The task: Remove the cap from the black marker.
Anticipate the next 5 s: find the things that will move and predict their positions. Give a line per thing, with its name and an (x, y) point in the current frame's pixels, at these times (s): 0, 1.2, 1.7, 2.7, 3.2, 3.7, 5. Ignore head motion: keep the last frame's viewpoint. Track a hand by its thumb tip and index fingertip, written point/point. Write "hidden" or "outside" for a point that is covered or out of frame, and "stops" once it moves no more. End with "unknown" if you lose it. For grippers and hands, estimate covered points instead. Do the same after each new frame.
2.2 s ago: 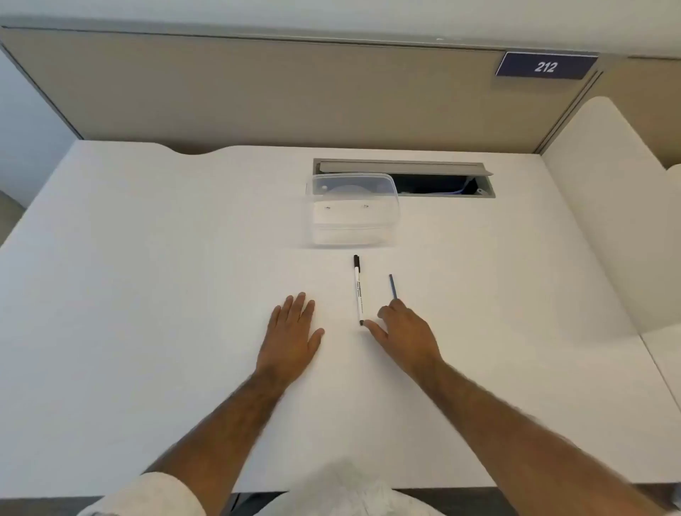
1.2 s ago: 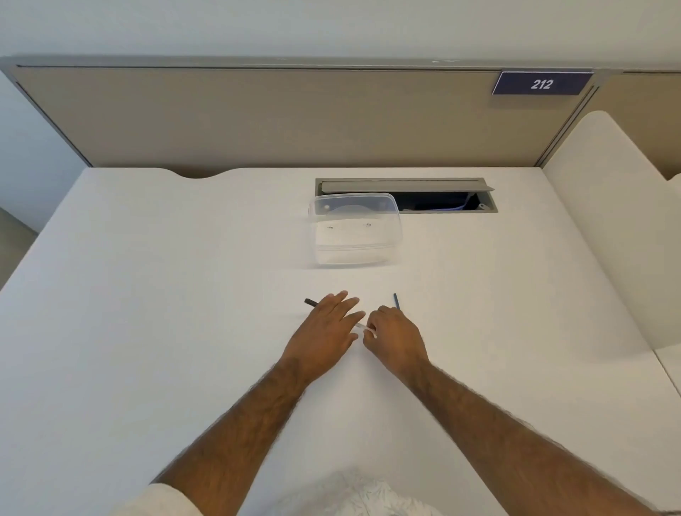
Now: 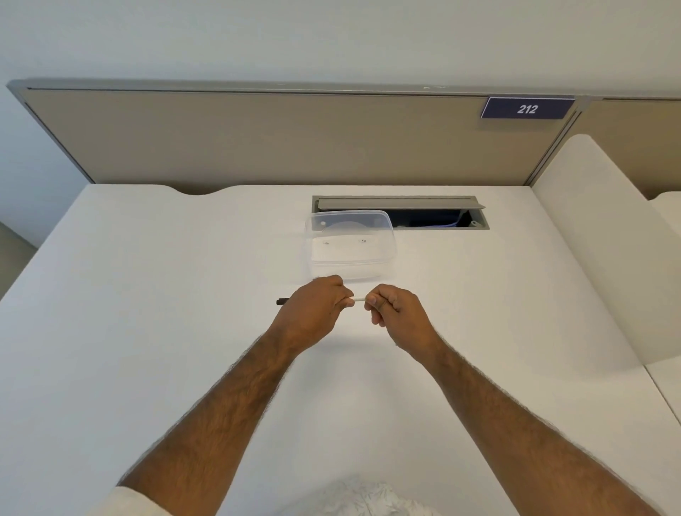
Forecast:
white marker barrel with black tip: (328, 300) (346, 300) (346, 304) (342, 294) (340, 289) (343, 291) (330, 292)
left hand: (350, 296)/(345, 306) (351, 297)/(352, 306) (353, 302)/(349, 307) (351, 288)/(345, 292) (349, 285)/(343, 289) (348, 285)/(343, 292) (335, 287)/(329, 291)
right hand: (374, 296)/(370, 310) (378, 293)/(376, 308) (376, 296)/(374, 312) (367, 297)/(368, 292) (365, 292)/(368, 287) (374, 286)/(368, 290) (396, 284)/(394, 282)

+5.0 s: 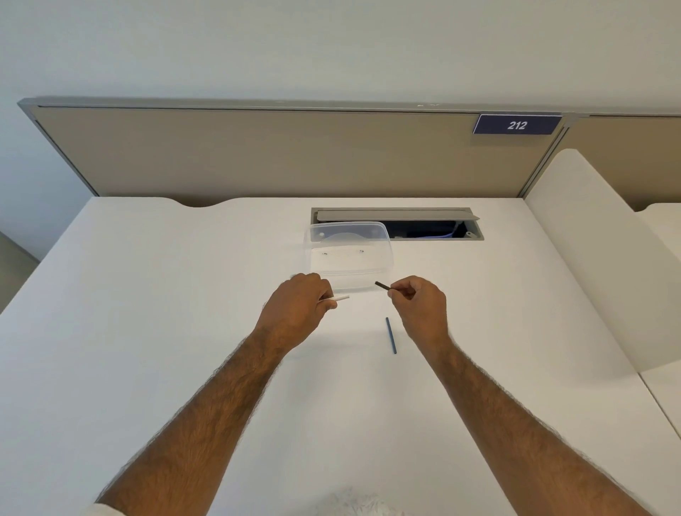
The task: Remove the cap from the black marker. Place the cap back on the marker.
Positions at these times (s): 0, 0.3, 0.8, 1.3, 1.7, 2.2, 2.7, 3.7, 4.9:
white marker barrel with black tip: (328, 300) (327, 311) (320, 322) (323, 324) (329, 324) (326, 326) (355, 330) (338, 317) (342, 313)
short black end cap: (384, 286) (373, 317) (367, 333) (369, 331) (374, 331) (370, 325) hidden hidden hidden
left hand: (333, 296)/(328, 300) (331, 307)/(324, 313) (323, 319)/(316, 325) (326, 321)/(318, 328) (332, 321)/(325, 326) (335, 317)/(329, 322) (332, 323)/(329, 317) (340, 322)/(340, 327) (341, 318)/(336, 329)
right hand: (393, 293)/(390, 291) (381, 325)/(378, 325) (371, 340)/(374, 340) (371, 336)/(375, 339) (376, 336)/(381, 338) (355, 342)/(358, 344) (361, 341)/(362, 335) (343, 317)/(345, 320) (345, 314)/(346, 319)

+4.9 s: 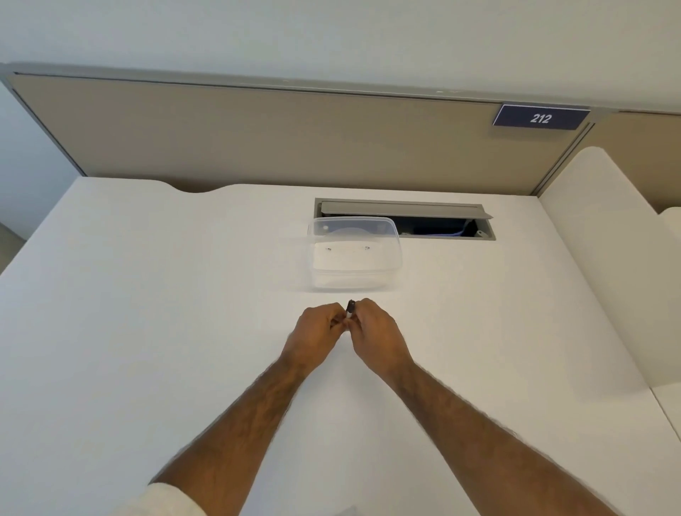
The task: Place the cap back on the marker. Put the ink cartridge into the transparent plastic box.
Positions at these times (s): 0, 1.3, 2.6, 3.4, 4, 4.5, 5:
white marker barrel with black tip: (348, 317) (346, 317) (331, 292) (311, 326) (311, 338) (315, 319) (325, 336)
black ink cartridge: hidden hidden (340, 341) (353, 334) hidden hidden (353, 330)
left hand: (346, 323)/(341, 334) (346, 322)/(341, 338) (338, 297)/(338, 294) (317, 334)/(312, 338) (319, 342)/(311, 349) (308, 324)/(316, 331) (320, 344)/(323, 353)
right hand: (351, 319)/(352, 325) (348, 317)/(352, 323) (341, 343)/(341, 345) (358, 339)/(358, 340) (335, 338)/(338, 341) (320, 339)/(318, 336) (328, 349)/(332, 353)

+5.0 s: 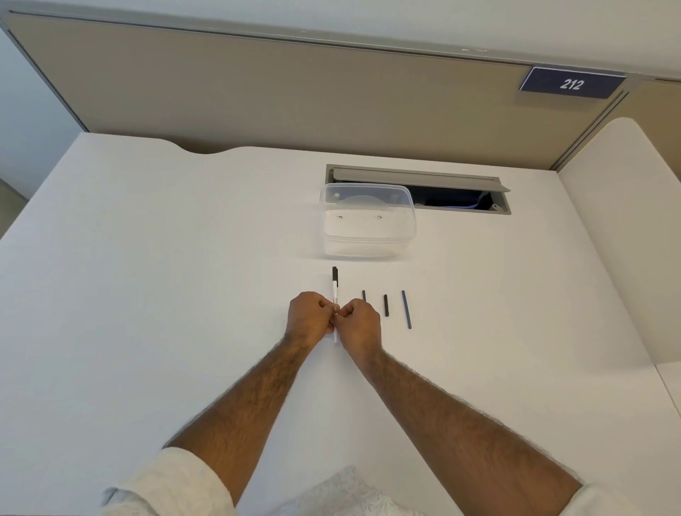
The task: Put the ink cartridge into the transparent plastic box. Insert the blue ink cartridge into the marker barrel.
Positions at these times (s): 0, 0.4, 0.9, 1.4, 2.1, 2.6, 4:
black ink cartridge: (364, 298) (364, 298) (364, 298) (364, 300) (355, 244) (360, 204) (366, 213)
left hand: (331, 310)/(334, 319) (335, 308)/(334, 321) (309, 304)/(303, 281) (313, 309)/(295, 278) (312, 309)/(296, 279) (312, 308)/(295, 278) (314, 312)/(307, 297)
right hand: (339, 315)/(342, 319) (341, 317)/(344, 318) (342, 318)/(347, 319) (372, 306)/(372, 309) (366, 254)/(366, 256) (374, 200)/(371, 203) (351, 315)/(351, 317)

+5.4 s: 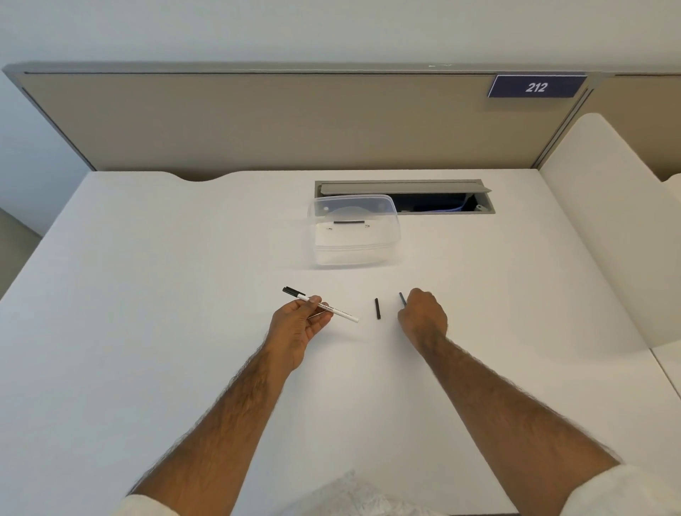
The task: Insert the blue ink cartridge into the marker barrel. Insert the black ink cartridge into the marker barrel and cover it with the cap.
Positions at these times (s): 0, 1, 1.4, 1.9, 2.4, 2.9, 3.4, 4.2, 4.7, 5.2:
white marker barrel with black tip: (320, 304) (324, 282) (334, 280) (341, 281) (339, 284) (337, 282) (335, 286) (340, 284) stops
short black end cap: (378, 309) (378, 309) (378, 309) (378, 309) (377, 308) (377, 308) (376, 306) (382, 264) stops
blue ink cartridge: (404, 302) (384, 279) (378, 278) hidden hidden hidden hidden hidden hidden hidden
left hand: (317, 300)/(321, 303) (318, 281)/(320, 283) (327, 280)/(331, 281) (333, 276)/(327, 296) (345, 285)/(348, 283) (341, 286)/(345, 281) (339, 290)/(343, 286) (344, 286)/(348, 282) (345, 282)/(347, 278) (348, 281)/(352, 276)
right hand: (415, 310)/(413, 306) (377, 281)/(378, 279) (355, 285)/(360, 274) (363, 274)/(362, 270) (344, 275)/(346, 272) (380, 306)/(385, 306) (392, 308)/(387, 308) (398, 265)/(391, 261) (396, 264)/(390, 260) (390, 273)/(382, 265)

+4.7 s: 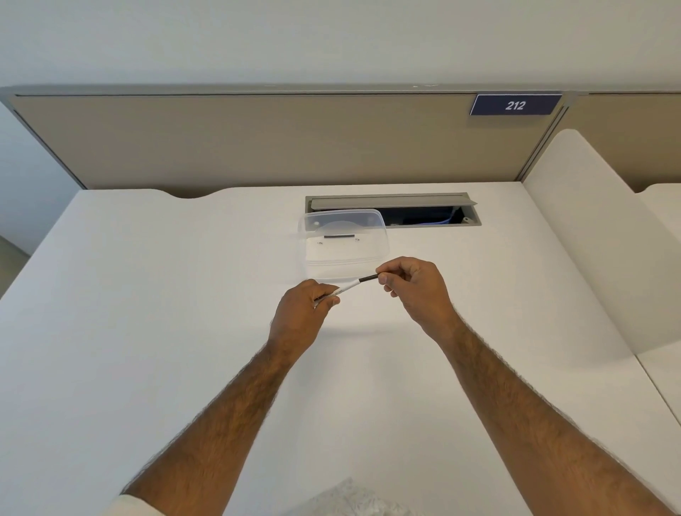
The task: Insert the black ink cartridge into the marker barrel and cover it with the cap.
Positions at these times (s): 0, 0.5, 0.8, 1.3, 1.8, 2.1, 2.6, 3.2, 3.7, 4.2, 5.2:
white marker barrel with black tip: (331, 295) (332, 294) (339, 294) (335, 294) (341, 295) (342, 294) (334, 292) (343, 293) (345, 299) (343, 297) (342, 294)
left hand: (335, 296)/(337, 292) (338, 296)/(341, 291) (344, 294)/(347, 300) (348, 294)/(348, 301) (354, 291)/(353, 299) (355, 291)/(352, 297) (354, 293)/(347, 301) (356, 294)/(350, 301) (356, 301)/(350, 307) (351, 303)/(345, 303) (347, 298)/(341, 299)
right hand: (385, 278)/(378, 274) (379, 287)/(371, 279) (378, 291)/(372, 283) (384, 289)/(375, 291) (381, 289)/(375, 293) (383, 288)/(375, 291) (379, 290)/(378, 296) (377, 286)/(380, 304) (377, 286)/(382, 305) (379, 286)/(383, 307) (377, 290)/(379, 311)

